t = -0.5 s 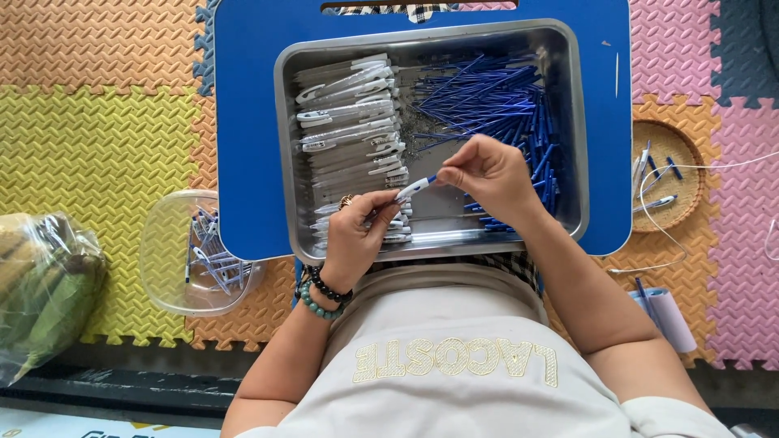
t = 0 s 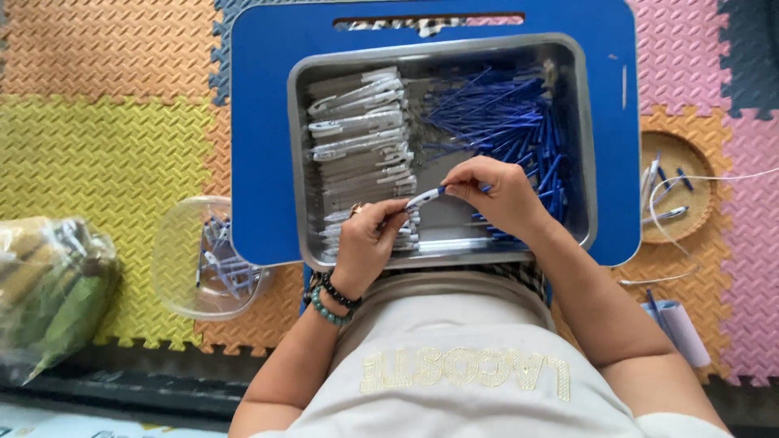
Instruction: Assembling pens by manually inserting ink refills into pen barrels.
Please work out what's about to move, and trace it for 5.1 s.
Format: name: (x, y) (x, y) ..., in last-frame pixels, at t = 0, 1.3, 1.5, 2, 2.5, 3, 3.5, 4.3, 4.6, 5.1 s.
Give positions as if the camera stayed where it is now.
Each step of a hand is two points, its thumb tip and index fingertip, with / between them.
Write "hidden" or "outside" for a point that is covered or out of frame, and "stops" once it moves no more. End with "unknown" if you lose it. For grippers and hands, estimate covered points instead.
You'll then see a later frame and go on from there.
white pen with blue button: (420, 200) (414, 198) (396, 191) (171, 195) hidden hidden hidden hidden hidden hidden
small metal spring: hidden hidden hidden hidden hidden (444, 182) (448, 161) (431, 182) hidden hidden
left hand: (405, 216)/(409, 205) (403, 213)/(405, 201) (388, 203)/(389, 190) (177, 213)/(169, 204) (274, 179)/(273, 165) (362, 178)/(370, 167) (391, 206)/(401, 184) (400, 210)/(406, 185) (398, 209)/(403, 182) (387, 199)/(389, 177)
right hand: (448, 188)/(446, 184) (452, 176)/(447, 175) (462, 154)/(459, 153) (434, 162)/(436, 157) (437, 162)/(442, 153) (456, 180)/(453, 173) (458, 160)/(453, 154) (440, 178)/(435, 171) (440, 194)/(433, 185) (499, 126)/(502, 122)

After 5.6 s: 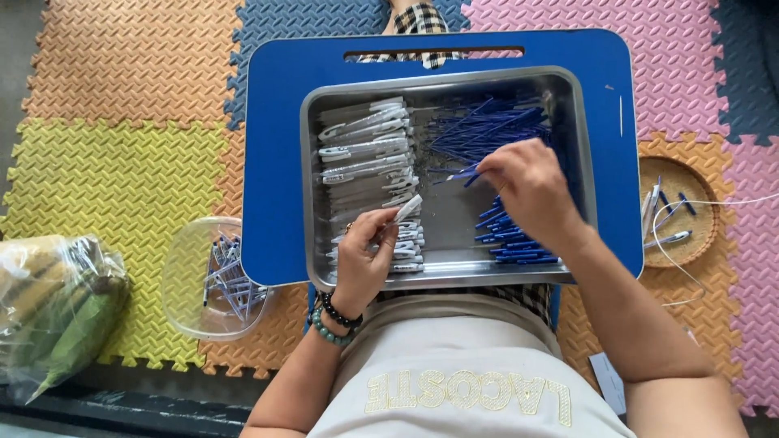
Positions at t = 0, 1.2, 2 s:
blue ink refill: (466, 174) (380, 235) (396, 232)
right hand: (480, 169)/(479, 167) (497, 191)/(494, 186) (443, 206)/(438, 199)

